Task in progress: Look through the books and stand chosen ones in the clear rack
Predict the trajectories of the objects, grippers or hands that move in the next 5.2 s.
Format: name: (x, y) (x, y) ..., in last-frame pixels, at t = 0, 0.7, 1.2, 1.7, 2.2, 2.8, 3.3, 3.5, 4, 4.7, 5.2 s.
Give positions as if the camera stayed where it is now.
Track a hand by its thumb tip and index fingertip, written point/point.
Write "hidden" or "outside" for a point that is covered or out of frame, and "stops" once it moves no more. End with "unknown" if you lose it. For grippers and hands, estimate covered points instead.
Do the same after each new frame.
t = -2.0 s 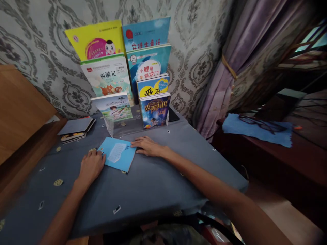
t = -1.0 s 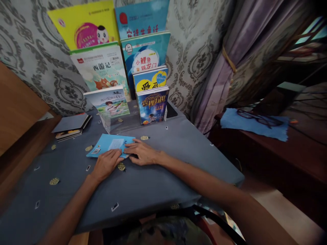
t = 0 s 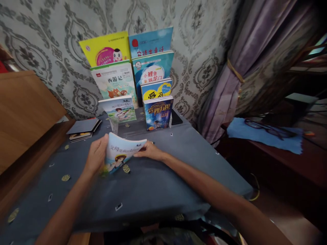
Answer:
light blue book with a girl on the cover: (121, 154) (133, 159) (134, 160) (134, 160) (134, 160) (133, 157) (133, 160) (134, 159) (133, 158) (132, 160) (134, 161)
left hand: (109, 134)/(111, 145) (116, 145)/(117, 145) (119, 149)/(122, 146) (119, 149)/(122, 146) (126, 148)/(129, 144) (143, 174)/(155, 174) (117, 146)/(124, 142) (116, 145)/(121, 139) (118, 146)/(123, 142) (120, 150)/(122, 145) (123, 146)/(122, 146)
right hand: (134, 157)/(131, 153) (136, 147)/(140, 147) (132, 148)/(130, 144) (126, 152)/(124, 145) (140, 139)/(136, 137) (140, 141)/(135, 139) (136, 148)/(130, 146) (123, 153)/(117, 154) (123, 186)/(109, 184) (137, 161)/(135, 152) (139, 156)/(139, 145)

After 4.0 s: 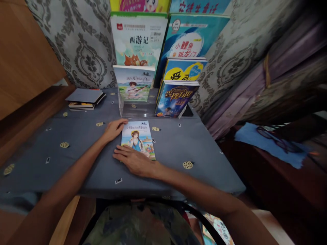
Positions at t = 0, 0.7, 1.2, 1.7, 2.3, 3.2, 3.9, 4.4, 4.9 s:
light blue book with a girl on the cover: (137, 140) (136, 141) (138, 142) (133, 122) (134, 126) (134, 111) (135, 66) (134, 77) (134, 83)
left hand: (123, 125)/(128, 122) (124, 129)/(127, 124) (129, 125)/(128, 125) (113, 103)/(120, 112) (129, 123)/(127, 118) (128, 114)/(127, 110) (120, 68)/(121, 63) (122, 78)/(123, 74) (120, 80)/(118, 78)
right hand: (124, 163)/(111, 159) (141, 143)/(140, 134) (144, 139)/(145, 128) (152, 117)/(146, 121) (149, 128)/(147, 129) (148, 108)/(147, 113) (150, 63)/(149, 68) (148, 77)/(147, 80) (149, 85)/(148, 83)

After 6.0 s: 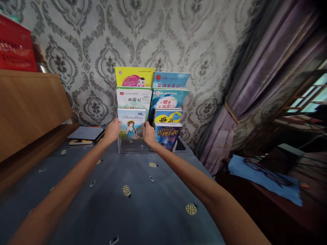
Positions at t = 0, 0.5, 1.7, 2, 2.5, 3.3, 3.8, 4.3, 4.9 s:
plain gray notebook: (85, 133) (85, 133) (85, 133) (85, 133) (85, 133) (86, 132) (82, 139) (85, 143) (93, 163)
left hand: (120, 123)/(119, 123) (120, 122)/(119, 123) (119, 126)/(118, 126) (117, 129)/(117, 127) (94, 139)/(92, 137) (92, 141)/(94, 141) (89, 148)/(89, 141) (84, 152)/(88, 148) (97, 176)/(99, 169)
right hand: (144, 127)/(143, 124) (145, 128)/(143, 125) (145, 130)/(143, 127) (145, 131)/(142, 127) (137, 170)/(132, 168) stops

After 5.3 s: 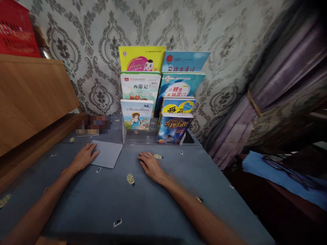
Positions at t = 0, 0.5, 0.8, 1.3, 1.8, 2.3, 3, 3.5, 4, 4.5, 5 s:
plain gray notebook: (104, 154) (117, 162) (130, 165) (138, 167) (138, 167) (139, 168) (139, 165) (140, 151) (141, 161) (142, 165) (142, 165)
left hand: (97, 151)/(96, 145) (110, 159)/(108, 153) (124, 162)/(119, 156) (133, 165)/(137, 158) (133, 165)/(132, 156) (131, 164)/(128, 156) (139, 181)/(139, 175) (120, 150)/(118, 161) (130, 155)/(126, 147) (130, 159)/(127, 154) (132, 155)/(129, 152)
right hand: (141, 161)/(136, 159) (140, 160)/(136, 158) (139, 163)/(135, 161) (137, 173)/(134, 160) (137, 173)/(140, 158) (141, 170)/(144, 158) (149, 160)/(149, 159) (155, 156)/(149, 158) (146, 161)/(145, 154) (149, 165)/(150, 161) (149, 167)/(151, 161)

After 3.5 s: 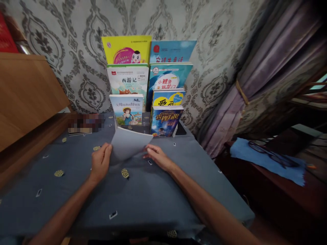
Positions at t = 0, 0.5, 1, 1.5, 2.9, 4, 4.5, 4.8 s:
plain gray notebook: (128, 145) (132, 154) (133, 159) stops
left hand: (111, 146)/(110, 156) (123, 151)/(119, 143) (124, 155)/(121, 150) (126, 150)/(123, 147) stops
right hand: (146, 149)/(142, 152) (139, 155)/(138, 149) (142, 159)/(143, 154) (142, 160)/(144, 154) (143, 157)/(141, 155) (135, 149)/(133, 144) (141, 151)/(137, 144) (143, 157)/(138, 151)

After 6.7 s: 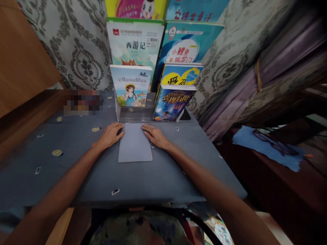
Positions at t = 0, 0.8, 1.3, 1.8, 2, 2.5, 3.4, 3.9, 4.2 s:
left hand: (124, 131)/(124, 128) (148, 158)/(155, 157) (149, 160)/(157, 159) (127, 134)/(127, 128) stops
right hand: (144, 132)/(139, 128) (146, 132)/(140, 127) (145, 133)/(140, 127) (144, 137)/(141, 129) (144, 138)/(141, 130) (145, 138)/(141, 130) (145, 142)/(140, 133) (146, 160)/(143, 148) (146, 162)/(142, 148)

